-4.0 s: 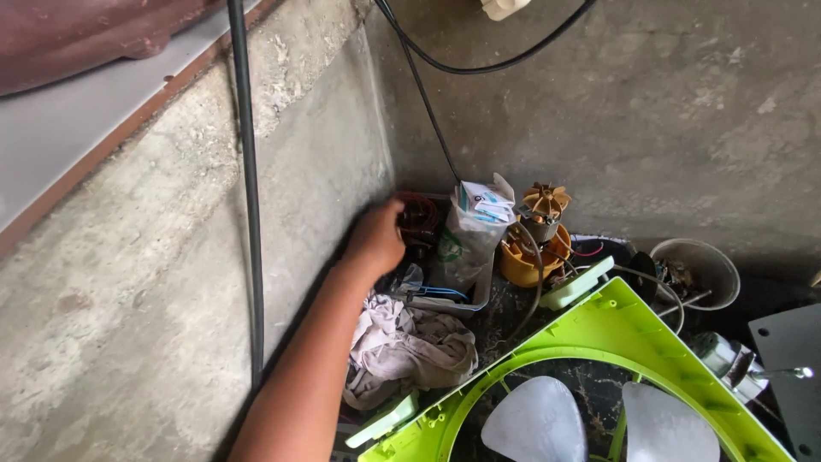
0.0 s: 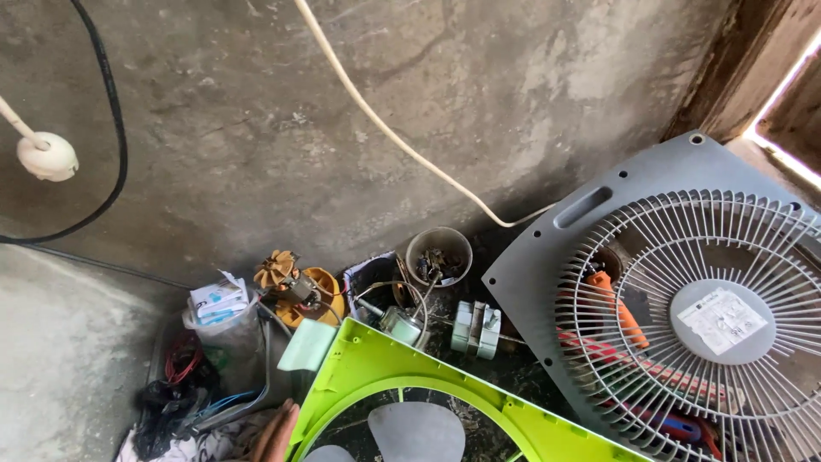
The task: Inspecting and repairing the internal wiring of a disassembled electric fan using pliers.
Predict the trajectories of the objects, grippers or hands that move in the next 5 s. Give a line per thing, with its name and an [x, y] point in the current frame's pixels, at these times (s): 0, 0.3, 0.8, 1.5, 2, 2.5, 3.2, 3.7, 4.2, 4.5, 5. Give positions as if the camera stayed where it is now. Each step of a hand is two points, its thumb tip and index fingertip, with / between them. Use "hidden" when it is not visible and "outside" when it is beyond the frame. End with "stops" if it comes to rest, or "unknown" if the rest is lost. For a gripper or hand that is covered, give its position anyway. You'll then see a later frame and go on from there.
small black capacitor with wire leads: hidden hidden hidden hidden hidden hidden hidden [365, 246] outside outside outside
left hand: [308, 452]/[296, 408] outside/[302, 409] outside/[302, 434] outside/[297, 435] outside/[311, 429] [310, 458]/[313, 423] [360, 457]/[334, 412] [341, 452]/[333, 404] outside/[303, 433] outside outside

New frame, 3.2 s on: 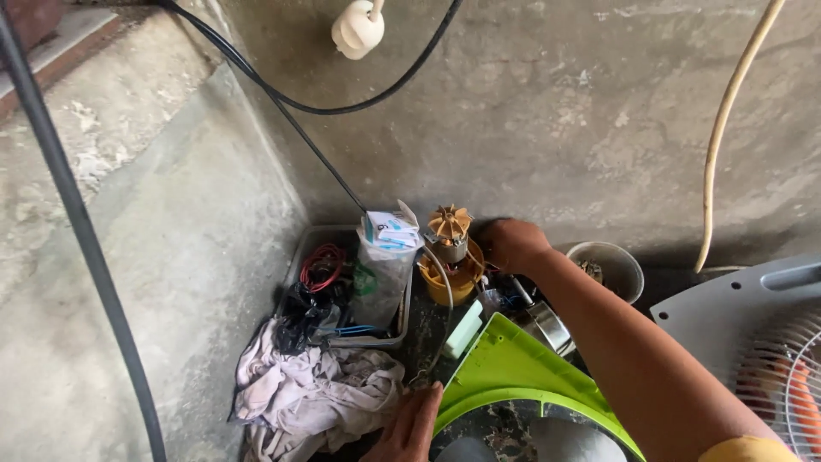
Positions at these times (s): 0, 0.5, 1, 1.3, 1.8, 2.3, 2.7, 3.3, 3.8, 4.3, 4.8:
small black capacitor with wire leads: hidden [529, 234] outside outside outside outside outside outside outside outside outside
left hand: [458, 442]/[440, 386] [441, 429]/[443, 378] outside/[433, 397] outside unknown
right hand: [487, 254]/[479, 245] [541, 231]/[540, 228] outside outside outside outside outside outside outside outside outside

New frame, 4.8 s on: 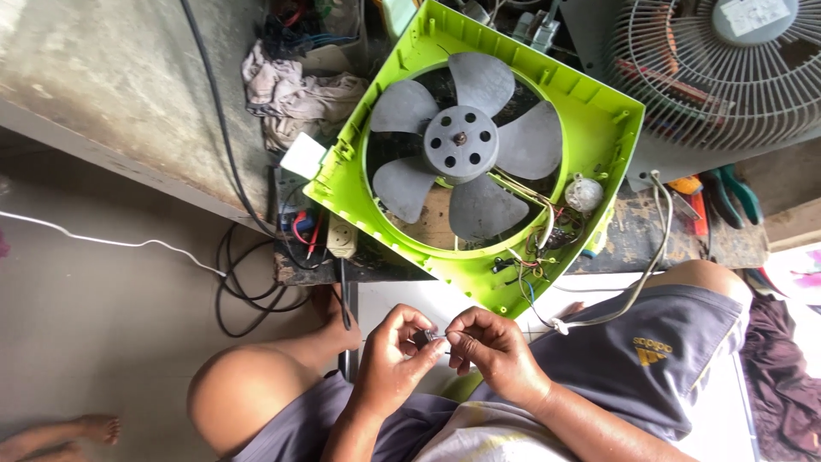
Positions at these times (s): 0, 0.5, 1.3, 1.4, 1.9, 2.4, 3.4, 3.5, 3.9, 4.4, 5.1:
small black capacitor with wire leads: [423, 338] [429, 270] [474, 257] [480, 261] hidden hidden hidden hidden hidden hidden hidden
left hand: [442, 341]/[427, 332] [447, 271]/[453, 270] [482, 256]/[484, 258] [486, 267]/[492, 262] [501, 284]/[508, 266] [516, 286]/[521, 274] [521, 275]/[523, 273] [519, 278]/[522, 275] [526, 281]/[524, 275] [523, 285]/[525, 275] [522, 259]/[532, 259]
right hand: [450, 336]/[452, 339] [556, 301]/[553, 287] [560, 252]/[553, 255] [560, 251]/[554, 254] [556, 269]/[545, 282] [531, 299]/[521, 300] [543, 284]/[552, 276] [542, 280]/[547, 277] [551, 277]/[540, 286] [549, 275]/[548, 276] [552, 283]/[547, 276]

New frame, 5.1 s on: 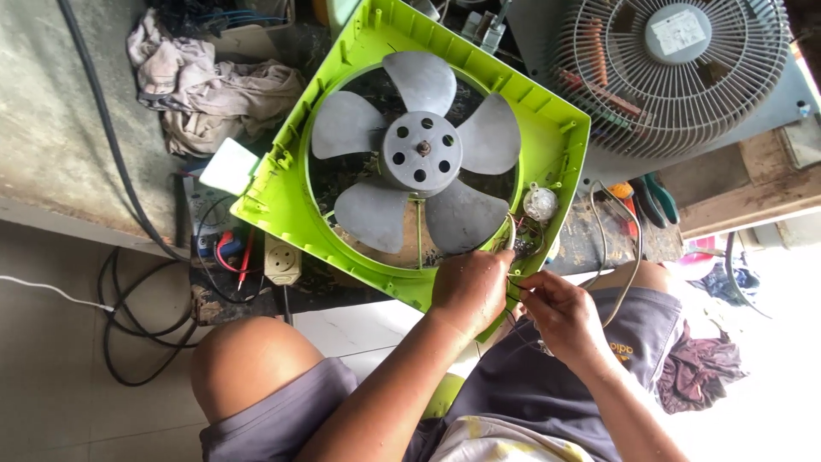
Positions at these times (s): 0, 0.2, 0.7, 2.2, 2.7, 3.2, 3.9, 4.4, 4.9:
thin fan wires: [516, 282] [516, 280] [510, 281] [505, 278] [498, 282] [507, 289] [517, 296] [510, 283] [528, 263]
left hand: [496, 275]/[505, 273] [493, 272]/[502, 271] [493, 267]/[501, 253] [454, 212]/[458, 214] [483, 263]/[486, 258] [500, 279]/[500, 274] [513, 298]/[510, 298] [497, 301]/[497, 299] [494, 305]/[494, 313]
right hand: [524, 296]/[517, 289] [525, 300]/[517, 293] [517, 291]/[511, 286] [524, 278]/[512, 270] [506, 295]/[515, 288] [512, 301]/[508, 301] [513, 322]/[509, 317] [521, 291]/[513, 288] [548, 269]/[550, 272]

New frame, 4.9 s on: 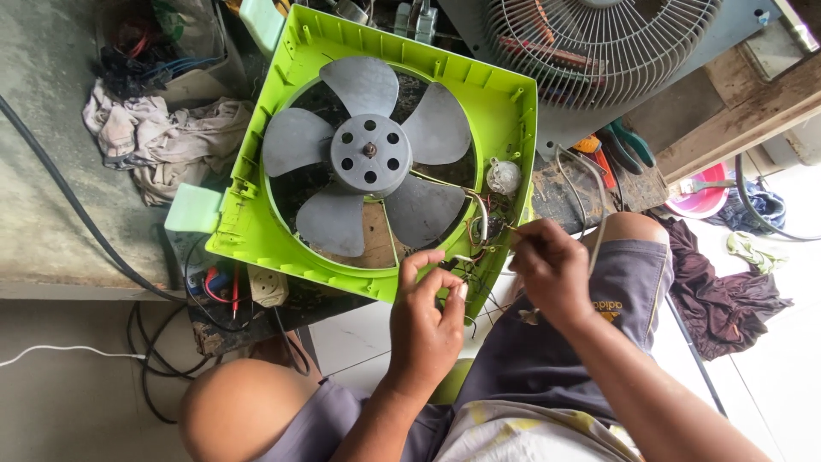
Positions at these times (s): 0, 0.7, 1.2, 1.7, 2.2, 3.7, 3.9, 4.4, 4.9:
small black capacitor with wire leads: hidden [457, 304] [460, 307] [419, 294] [402, 290] hidden hidden hidden hidden
thin fan wires: [494, 239] [494, 258] [496, 255] [496, 254] [499, 254] [481, 238] [487, 238] [496, 243] [498, 249]
left hand: [458, 287]/[459, 295] [478, 299]/[481, 297] [485, 303]/[486, 296] [437, 293]/[455, 269] [416, 288]/[434, 244] [472, 237]/[484, 233] [476, 241]/[486, 238] [487, 249]/[496, 245] [488, 256]/[495, 253]
right hand: [515, 240]/[516, 243] [515, 269]/[518, 267] [524, 256]/[527, 259] [526, 249]/[527, 249] [523, 254]/[526, 251] [490, 235]/[495, 236] [490, 240]/[498, 235] [502, 237]/[506, 252] [525, 225]/[528, 244]

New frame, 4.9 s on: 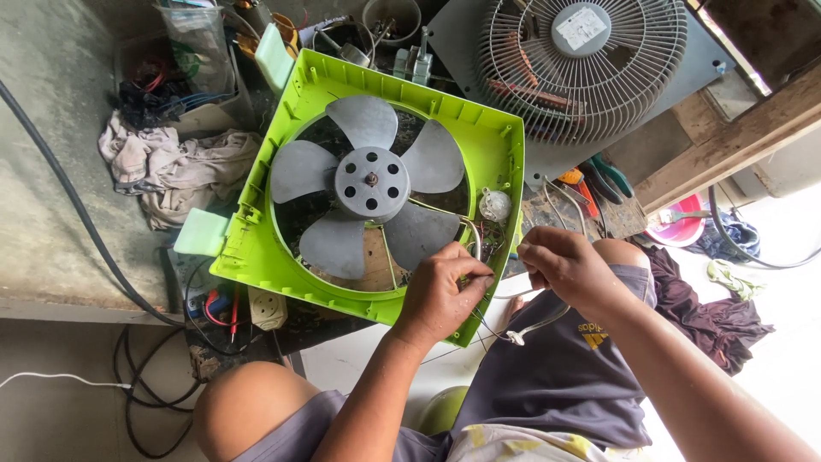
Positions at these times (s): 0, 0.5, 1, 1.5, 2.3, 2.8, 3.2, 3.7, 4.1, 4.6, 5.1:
thin fan wires: [495, 272] [493, 276] [489, 276] [494, 277] [497, 278] [489, 279] [492, 283] [490, 282] [489, 279] [478, 269] [481, 271]
left hand: [485, 279]/[492, 276] [489, 281]/[493, 278] [487, 283]/[493, 279] [486, 280]/[488, 280] [489, 289]/[492, 286] [485, 286]/[488, 283] [487, 286]/[490, 286] [483, 286]/[488, 282] [483, 287]/[487, 285] [470, 274]/[475, 271] [475, 275]/[481, 272]
right hand: [519, 250]/[522, 268] [505, 274]/[496, 274] [501, 278]/[490, 277] [503, 279]/[495, 287] [503, 276]/[498, 284] [497, 283]/[491, 282] [498, 287]/[495, 298] [500, 284]/[492, 283] [493, 280]/[494, 293] [489, 267]/[479, 266] [490, 270]/[487, 285]

